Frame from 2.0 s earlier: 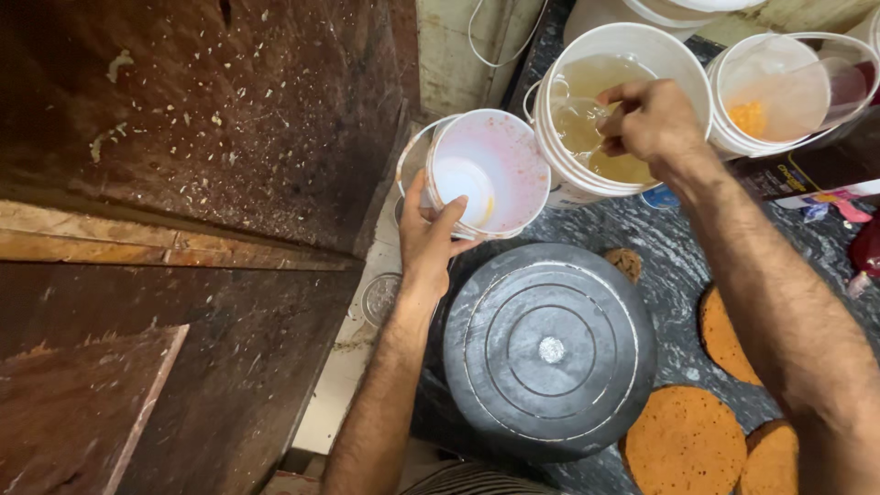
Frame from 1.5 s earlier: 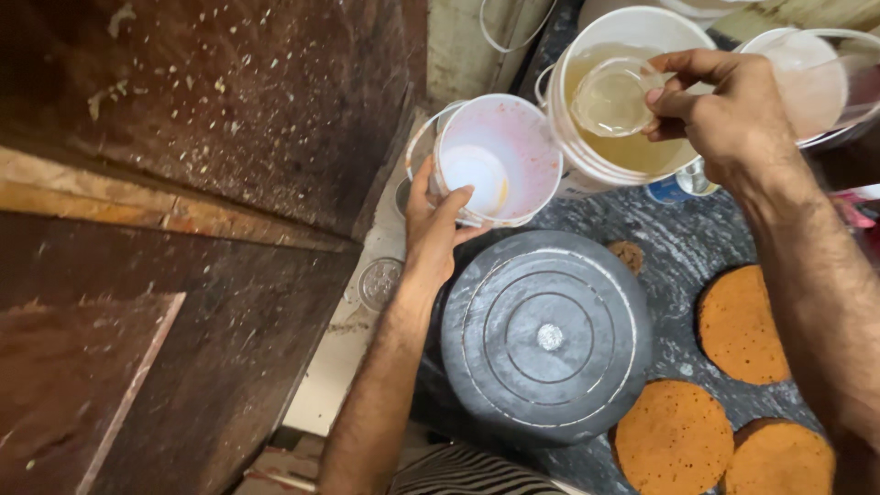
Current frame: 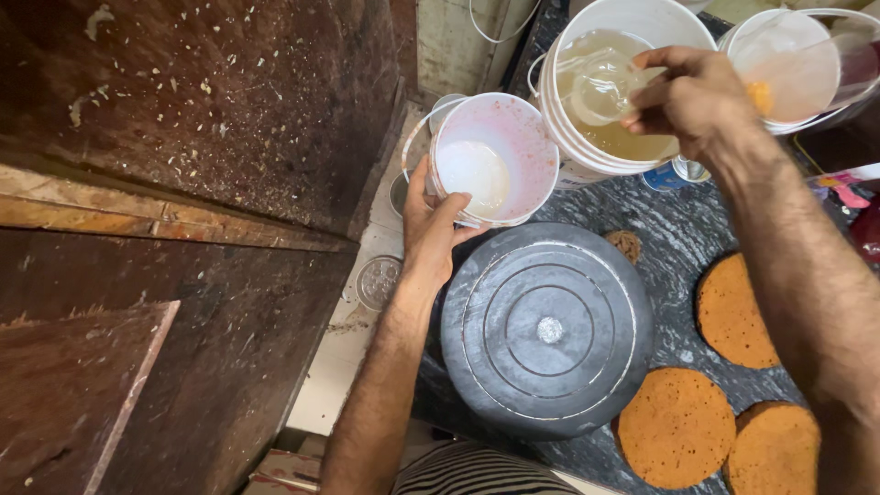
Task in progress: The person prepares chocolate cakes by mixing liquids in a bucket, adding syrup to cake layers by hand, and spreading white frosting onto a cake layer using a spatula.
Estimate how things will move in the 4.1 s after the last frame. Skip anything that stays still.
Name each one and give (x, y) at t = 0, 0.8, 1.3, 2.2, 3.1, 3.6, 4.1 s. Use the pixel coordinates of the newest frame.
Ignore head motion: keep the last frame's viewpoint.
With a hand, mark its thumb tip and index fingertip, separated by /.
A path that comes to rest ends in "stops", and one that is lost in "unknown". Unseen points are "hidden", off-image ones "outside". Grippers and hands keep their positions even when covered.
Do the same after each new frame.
small white bucket with pink stains: (495, 159) (497, 157) (491, 158) (489, 154) (480, 155) (454, 155) (429, 224)
clear plastic cup: (602, 87) (556, 78) (585, 98) (589, 69) (568, 89) (645, 44) (691, 35)
left hand: (466, 200)/(429, 158) (468, 195)/(437, 151) (465, 199)/(430, 156) (463, 196)/(423, 155) (455, 200)/(415, 156) (434, 206)/(388, 159) (397, 299)/(342, 231)
right hand: (646, 93)/(636, 64) (594, 107)/(561, 86) (593, 104)/(583, 77) (624, 72)/(619, 35) (585, 99)/(573, 70) (677, 58)/(685, 23) (734, 45)/(740, 12)

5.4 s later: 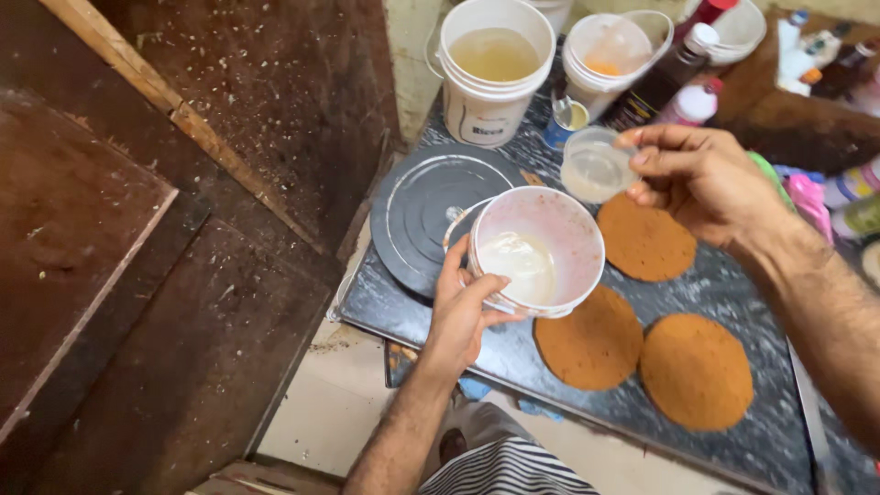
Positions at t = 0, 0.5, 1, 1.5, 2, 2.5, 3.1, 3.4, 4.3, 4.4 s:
small white bucket with pink stains: (536, 253) (474, 299) (481, 310) (526, 365) outside outside outside outside hidden hidden
clear plastic cup: (600, 164) (585, 25) (595, 33) (627, 225) outside outside outside outside hidden hidden
brown chocolate syrup bottle: (656, 85) (656, 85) (656, 85) (656, 85) (656, 85) (656, 85) (656, 85) (656, 85) (656, 85) (588, 143)
white bottle cap: (703, 37) (703, 37) (703, 37) (703, 37) (703, 37) (703, 37) (703, 37) (703, 37) (703, 37) (738, 98)
left hand: (501, 277)/(481, 232) (436, 345)/(408, 287) (437, 353)/(414, 295) (472, 406)/(458, 339) outside/(597, 447) outside outside outside/(753, 494) (580, 444)/(564, 415) (508, 452)/(491, 428)
right hand: (642, 159)/(626, 147) (611, 24)/(610, 3) (625, 34)/(626, 21) (682, 236)/(668, 212) outside outside outside outside (643, 180)/(678, 146) (598, 120)/(665, 74)

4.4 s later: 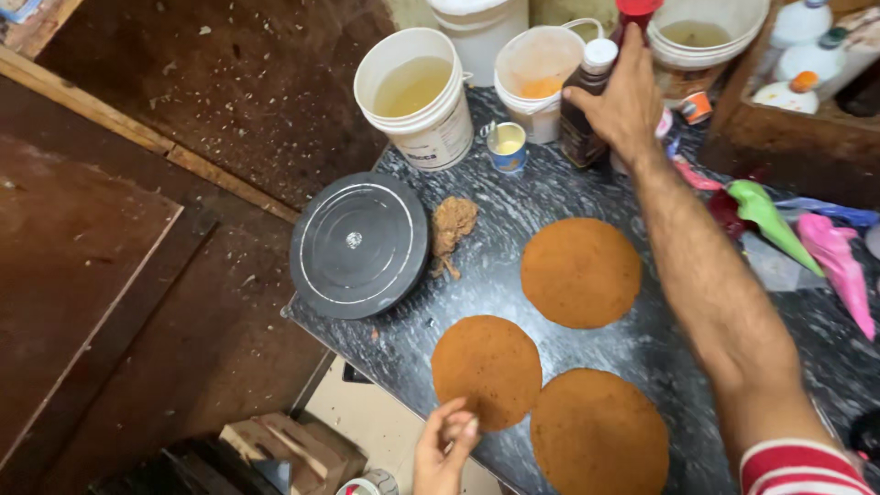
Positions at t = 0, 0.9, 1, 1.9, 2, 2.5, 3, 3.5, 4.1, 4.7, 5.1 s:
brown chocolate syrup bottle: (587, 113) outside outside outside outside outside outside outside outside outside outside
white bottle cap: (600, 54) outside outside outside stops
left hand: (474, 429)/(466, 405) outside outside outside/(766, 464) outside/(763, 466) outside/(819, 480) outside outside outside outside outside
right hand: (574, 88)/(639, 21) outside outside outside outside outside outside outside outside stops

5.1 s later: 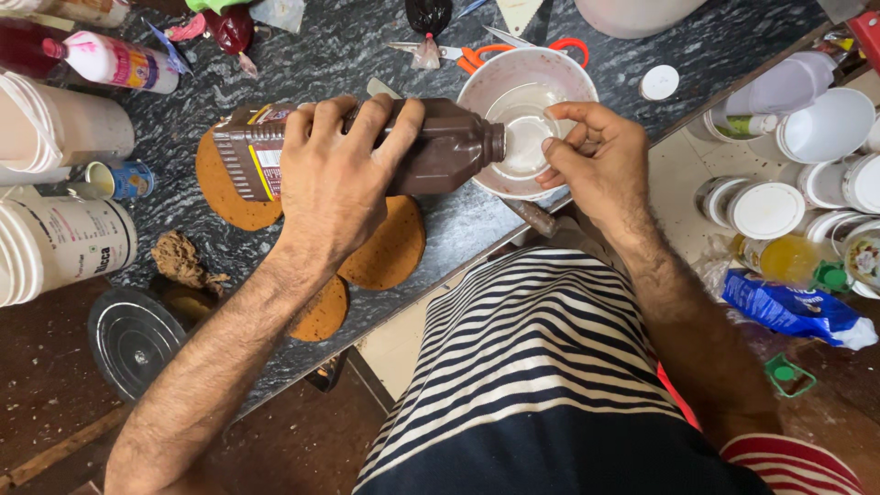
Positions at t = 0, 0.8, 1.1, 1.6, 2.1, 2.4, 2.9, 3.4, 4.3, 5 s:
clear plastic cup: (527, 142) (526, 144) (526, 144) (526, 144) (526, 145) (527, 145) (527, 145) (532, 148) (507, 153) (468, 145)
brown chocolate syrup bottle: (360, 147) (355, 147) (357, 149) (358, 150) (358, 152) (357, 152) (357, 153) (386, 161) (403, 151) (300, 117)
left hand: (378, 158)/(414, 100) (372, 155)/(411, 104) (373, 153)/(410, 105) (373, 155)/(405, 108) (377, 156)/(403, 110) (375, 158)/(403, 111) (377, 159)/(404, 112) (383, 187)/(391, 114) (405, 185)/(365, 118) (330, 128)/(265, 121)
right hand: (547, 143)/(548, 115) (547, 145)/(545, 117) (547, 145)/(545, 117) (549, 146)/(546, 117) (549, 146)/(546, 117) (549, 147)/(547, 118) (551, 147)/(547, 119) (555, 147)/(553, 120) (541, 152)/(537, 121) (488, 135)/(476, 118)

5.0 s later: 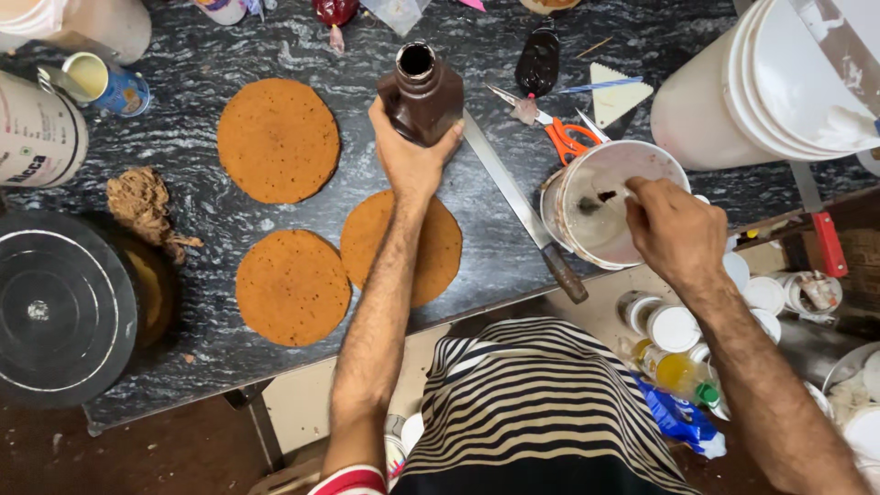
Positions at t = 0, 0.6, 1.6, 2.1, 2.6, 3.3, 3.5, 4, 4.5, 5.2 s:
clear plastic cup: (610, 201) (595, 198) (598, 198) (592, 189) hidden hidden hidden hidden hidden hidden
white bottle cap: (701, 201) (701, 201) (701, 201) (701, 201) (726, 203) (497, 142) (411, 65) (419, 54) (410, 56) (421, 52)
left hand: (462, 126)/(392, 88) (442, 109)/(377, 44) (443, 99)/(421, 74) (603, 311)/(606, 292) (724, 238)/(740, 211) (511, 174)/(508, 136) (442, 78)/(402, 28) (437, 78)/(424, 32) (438, 71)/(418, 25) (459, 2)/outside
right hand: (631, 199)/(633, 182) (590, 194)/(579, 168) (601, 212)/(585, 199) (603, 203)/(599, 188) (620, 185)/(605, 164) (608, 183)/(599, 165) (600, 198)/(585, 176) (591, 210)/(568, 185) (601, 187)/(582, 169) (607, 194)/(603, 170)

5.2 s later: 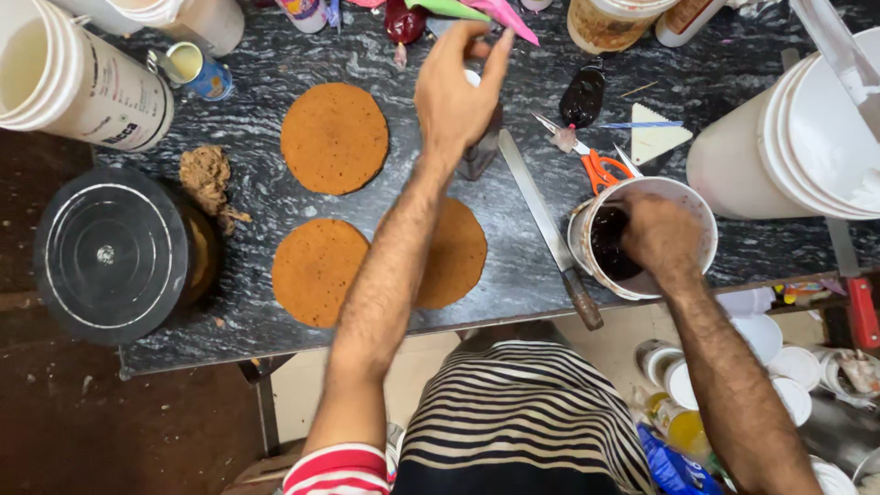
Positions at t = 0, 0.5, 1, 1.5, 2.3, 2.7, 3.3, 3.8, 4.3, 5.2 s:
small white bucket with pink stains: (642, 238) (642, 238) (642, 238) (642, 238) (664, 240) (663, 226) (607, 202) (603, 206) (589, 206) (559, 193)
clear plastic cup: hidden hidden hidden hidden (636, 230) (645, 210) (665, 166) (598, 185) (574, 208) (673, 93)
brown chocolate syrup bottle: (480, 138) (462, 88) (276, 30) (264, 17) (264, 17) (264, 17) (264, 17) hidden hidden hidden
white bottle cap: (472, 80) (454, 49) hidden hidden hidden hidden hidden hidden hidden hidden
left hand: (512, 42)/(487, 28) (491, 104)/(425, 59) outside (430, 134)/(419, 123) (625, 262)/(597, 230) (620, 280)/(592, 204) (584, 251)/(544, 200) (581, 262)/(533, 204) (573, 264)/(524, 201) (552, 246)/(499, 200)
right hand: (624, 241)/(624, 218) (627, 245)/(620, 231) (631, 225)/(625, 210) (632, 247)/(612, 225) (645, 253)/(637, 236) (657, 221)/(651, 199) (698, 181)/(703, 159) (602, 206)/(588, 189) (575, 205)/(573, 189) (684, 162)/(678, 155)

